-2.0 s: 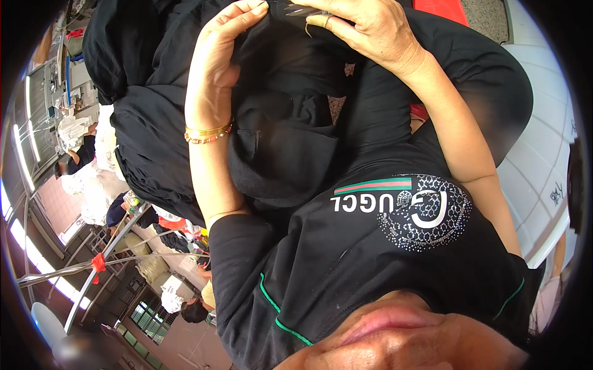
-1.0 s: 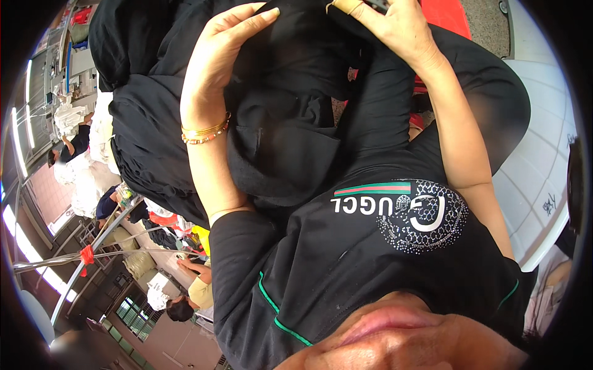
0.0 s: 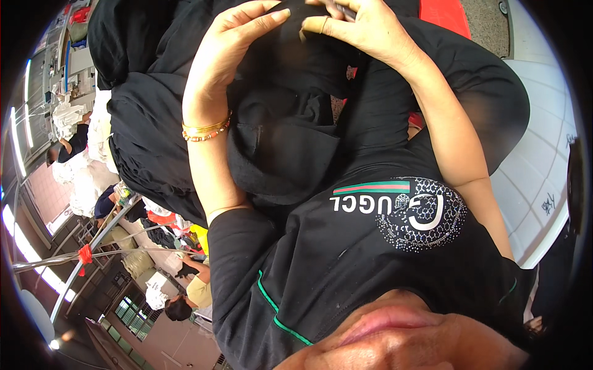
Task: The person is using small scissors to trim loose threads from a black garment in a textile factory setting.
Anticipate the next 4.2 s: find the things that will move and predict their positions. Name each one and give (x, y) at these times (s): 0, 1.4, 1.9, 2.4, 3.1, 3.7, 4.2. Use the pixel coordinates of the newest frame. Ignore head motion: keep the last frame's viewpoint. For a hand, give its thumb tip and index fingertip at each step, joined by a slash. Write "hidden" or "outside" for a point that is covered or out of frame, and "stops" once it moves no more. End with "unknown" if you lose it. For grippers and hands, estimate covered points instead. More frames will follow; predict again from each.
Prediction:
small metal thread snips: (341, 9) (271, 4) hidden hidden hidden hidden hidden
black garment: (292, 55) (207, 104) (240, 33) (168, 8) (151, 7) stops
black garment: hidden hidden hidden (263, 128) (260, 58) (254, 66) (312, 96)
left hand: (267, 18)/(277, 9) (238, 25)/(249, 19) outside (106, 10)/(102, 4) outside (135, 107)/(163, 95) (329, 22)/(331, 4)
right hand: (307, 17)/(314, 6) (282, 11)/outside outside outside (339, 16)/(340, 13) outside outside

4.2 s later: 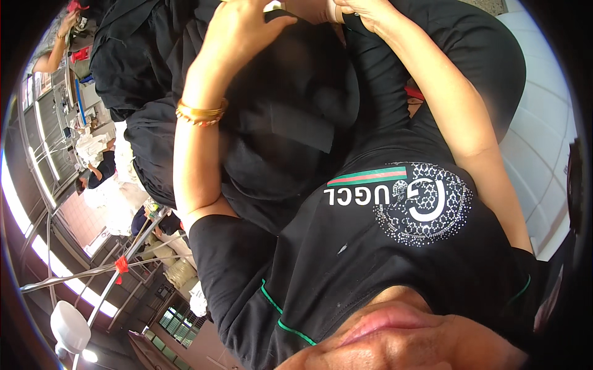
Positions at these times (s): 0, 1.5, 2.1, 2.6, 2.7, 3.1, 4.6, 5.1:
black garment: (283, 88) (297, 72) (289, 72) (288, 77) (283, 78) (290, 67) (284, 68) (297, 63)
left hand: (290, 16)/outside outside outside outside outside (266, 1)/(273, 1) outside (247, 6)/(252, 11)
right hand: outside outside (300, 3)/outside (305, 4)/outside (290, 7)/outside outside (294, 0)/outside outside

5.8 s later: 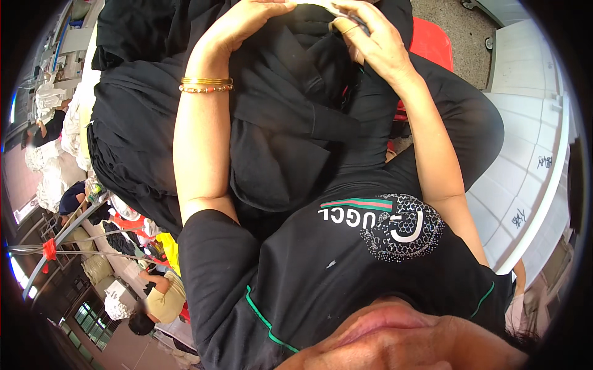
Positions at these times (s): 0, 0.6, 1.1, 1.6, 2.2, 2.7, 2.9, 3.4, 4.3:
small metal thread snips: (350, 18) (318, 12) hidden hidden hidden (280, 98) (294, 75) (282, 137) (450, 43)
black garment: (292, 83) (294, 81) (255, 87) (167, 9) (146, 37) hidden hidden hidden hidden
black garment: hidden hidden hidden (236, 122) (236, 122) (195, 180) (188, 178) (211, 173) (259, 135)
left hand: (288, 9)/(291, 16) (288, 2)/(293, 3) (238, 54)/(245, 24) outside (221, 137)/(210, 123) (78, 271)/(70, 251) (91, 262)/(87, 237) (127, 179)/(114, 168) (123, 137)/(129, 115)
right hand: (337, 21)/(338, 6) (322, 22)/(318, 1) outside outside (322, 29)/(310, 20) (267, 121)/(257, 97) (275, 91)/(268, 77) (268, 166)/(252, 141) (426, 42)/(407, 25)

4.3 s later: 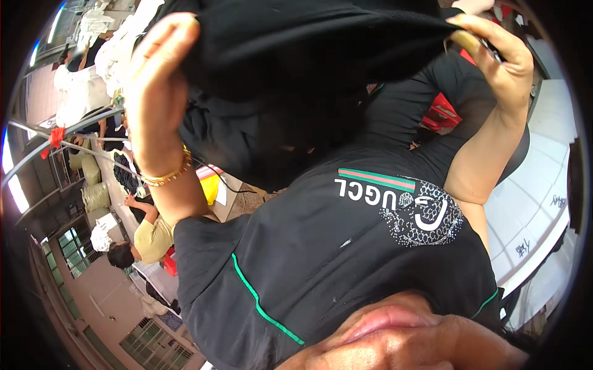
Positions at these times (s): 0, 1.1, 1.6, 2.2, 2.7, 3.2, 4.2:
small metal thread snips: (487, 46) (420, 50) (398, 45) (412, 48) (396, 44) (364, 51) (365, 49)
black garment: (306, 55) (348, 68) (348, 76) (346, 86) (325, 83) (299, 72) (319, 85)
left hand: (186, 27)/(198, 15) (338, 28)/(340, 22) (353, 37)/(358, 15) (357, 39)/(364, 19) (322, 32)/(335, 20) (292, 55)/(290, 6) (327, 38)/(331, 4)
right hand: (467, 39)/(453, 22) (406, 59)/(408, 23) (393, 56)/(393, 20) (382, 55)/(388, 39) (382, 61)/(389, 22) (362, 64)/(351, 29) (360, 61)/(351, 31)

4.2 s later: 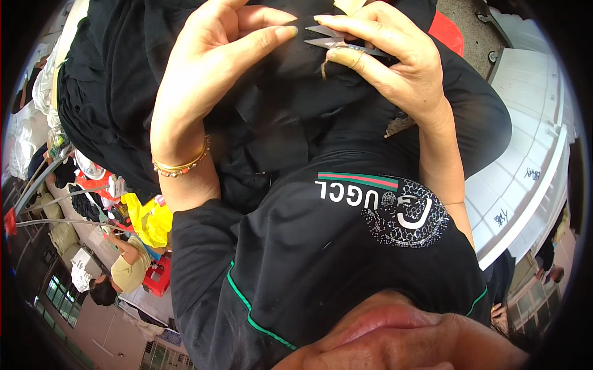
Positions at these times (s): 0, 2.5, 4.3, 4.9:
small metal thread snips: (343, 41) hidden (366, 18) (314, 38)
black garment: (287, 92) outside hidden hidden
black garment: hidden (215, 81) (264, 107) (258, 102)
right hand: (336, 54)/(326, 18) outside (341, 27)/(336, 36) (296, 35)/(299, 3)

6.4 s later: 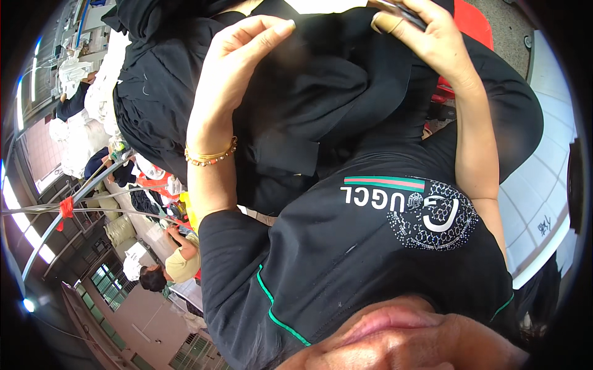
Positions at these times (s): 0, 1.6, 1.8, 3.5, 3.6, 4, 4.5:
small metal thread snips: (400, 11) (348, 23) (374, 1) hidden hidden hidden hidden
black garment: (324, 88) (315, 96) (309, 79) (239, 66) hidden hidden hidden
black garment: hidden hidden hidden hidden (258, 99) (258, 99) (288, 81)
left hand: (283, 29)/(293, 29) (264, 43)/(266, 39) (240, 42)/(247, 37) (92, 33)/(100, 16) unknown
right hand: (374, 19)/(374, 2) (328, 38)/(336, 29) (350, 11)/(347, 2) outside outside outside outside

